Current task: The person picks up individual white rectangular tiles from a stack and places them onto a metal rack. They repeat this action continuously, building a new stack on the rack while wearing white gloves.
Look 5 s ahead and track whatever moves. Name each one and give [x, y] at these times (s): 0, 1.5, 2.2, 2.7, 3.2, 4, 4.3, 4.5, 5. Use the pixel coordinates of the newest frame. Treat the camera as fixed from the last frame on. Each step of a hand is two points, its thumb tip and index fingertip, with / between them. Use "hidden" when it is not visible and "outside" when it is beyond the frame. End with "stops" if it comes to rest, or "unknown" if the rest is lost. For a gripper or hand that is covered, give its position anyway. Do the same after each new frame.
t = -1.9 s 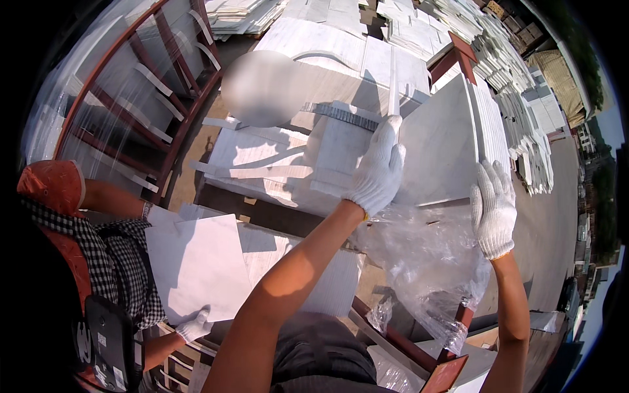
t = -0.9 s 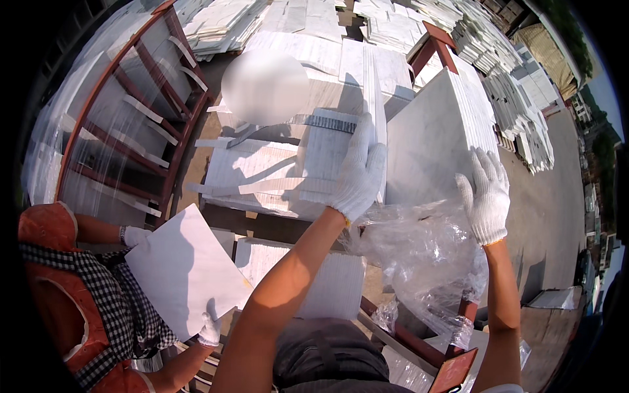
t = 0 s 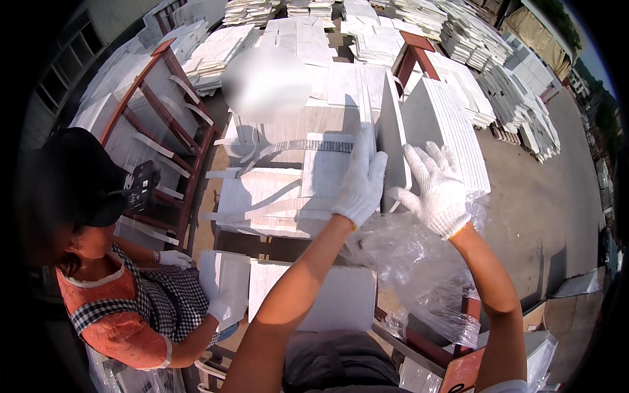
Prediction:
bunch of white marble tiles: [366, 116] [368, 118] [375, 117] [381, 118] [385, 119] [396, 141] [401, 148] stops
white marble tile: [393, 138] [376, 121] [384, 117] [389, 119] [393, 119] hidden hidden hidden hidden
white marble tile: [421, 120] [421, 120] [408, 145] [399, 123] [402, 123] hidden hidden hidden hidden
left hand: [384, 157]/[366, 129] [386, 156]/[377, 137] [397, 156]/[385, 132] [402, 155]/[394, 142] [406, 155]/[394, 134] [445, 158]/[426, 130] [461, 192]/[441, 165] [474, 214]/[458, 178] [408, 335]/[414, 320]
right hand: [401, 191]/[415, 151] [437, 166]/[447, 144] [435, 170]/[432, 146] [462, 159]/[465, 141] [463, 159]/[465, 142] [461, 154]/[461, 138] stops

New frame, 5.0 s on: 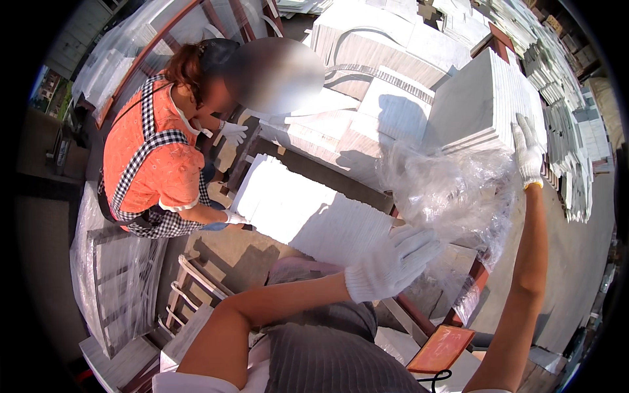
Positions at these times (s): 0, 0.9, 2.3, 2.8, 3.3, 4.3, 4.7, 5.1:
left hand: [420, 268]/[437, 246] [315, 286]/[319, 273] [228, 288]/[231, 276] [242, 289]/[243, 277] [244, 273]/[242, 266] [254, 362]/[256, 365] [256, 392]/outside outside
right hand: [517, 128]/[520, 118] [517, 85]/[521, 72] [318, 292]/[318, 291] [331, 277]/[333, 278] [329, 226]/[333, 231] [186, 337]/[200, 328] [202, 359]/[209, 351] [211, 361]/[209, 342]

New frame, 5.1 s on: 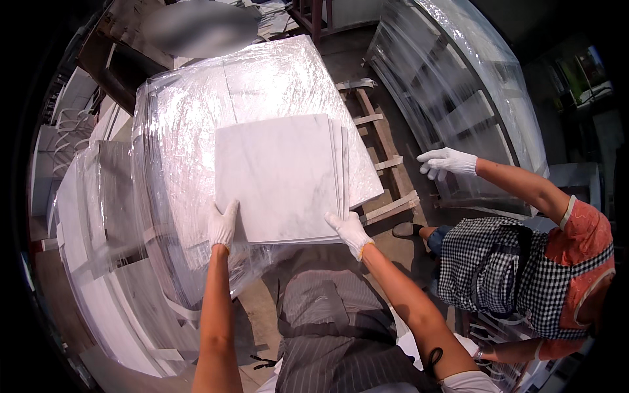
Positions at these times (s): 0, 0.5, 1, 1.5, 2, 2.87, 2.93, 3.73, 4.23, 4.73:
small stack of white marble tiles: [279, 180] [293, 180] [306, 174] [321, 181] [365, 202] [353, 231] [348, 229] [343, 220] [364, 217] [373, 204]
left hand: [235, 202]/[222, 201] [251, 225]/[231, 220] [254, 227]/[244, 226] [256, 228]/[246, 233] [267, 233]/[256, 243] [257, 211]/[249, 211] [248, 209]/[242, 209] [273, 222]/[261, 227] [275, 229]/[257, 231] [273, 222]/[258, 228]
right hand: [327, 215]/[344, 216] [356, 229]/[360, 231] [371, 233]/[382, 224] [400, 265]/[405, 256] [413, 263]/[403, 257] [397, 251]/[388, 240] [388, 249]/[381, 237] [385, 265]/[391, 251] [394, 228]/[396, 242] [391, 233]/[392, 245]

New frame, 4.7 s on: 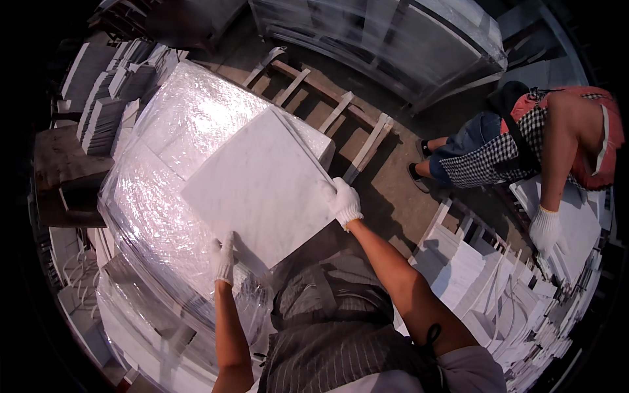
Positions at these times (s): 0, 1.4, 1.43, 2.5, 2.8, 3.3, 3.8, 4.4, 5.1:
small stack of white marble tiles: [260, 189] [417, 242] [425, 244] [517, 191] [524, 166] [556, 132] [554, 106] [556, 85] [552, 107]
left hand: [230, 232]/[228, 241] [390, 201]/[379, 179] [400, 204]/[389, 181] [511, 135]/[500, 137] [512, 112]/[503, 116] [548, 85]/[535, 79] [546, 62]/[530, 53] [547, 47]/[541, 51] [547, 80]/[534, 76]
right hand: [320, 184]/[332, 190] [439, 262]/[433, 261] [444, 266]/[436, 264] [511, 236]/[507, 235] [522, 218]/[521, 216] [559, 174]/[553, 173] [564, 142]/[555, 144] [562, 119]/[558, 120] [561, 132]/[557, 135]

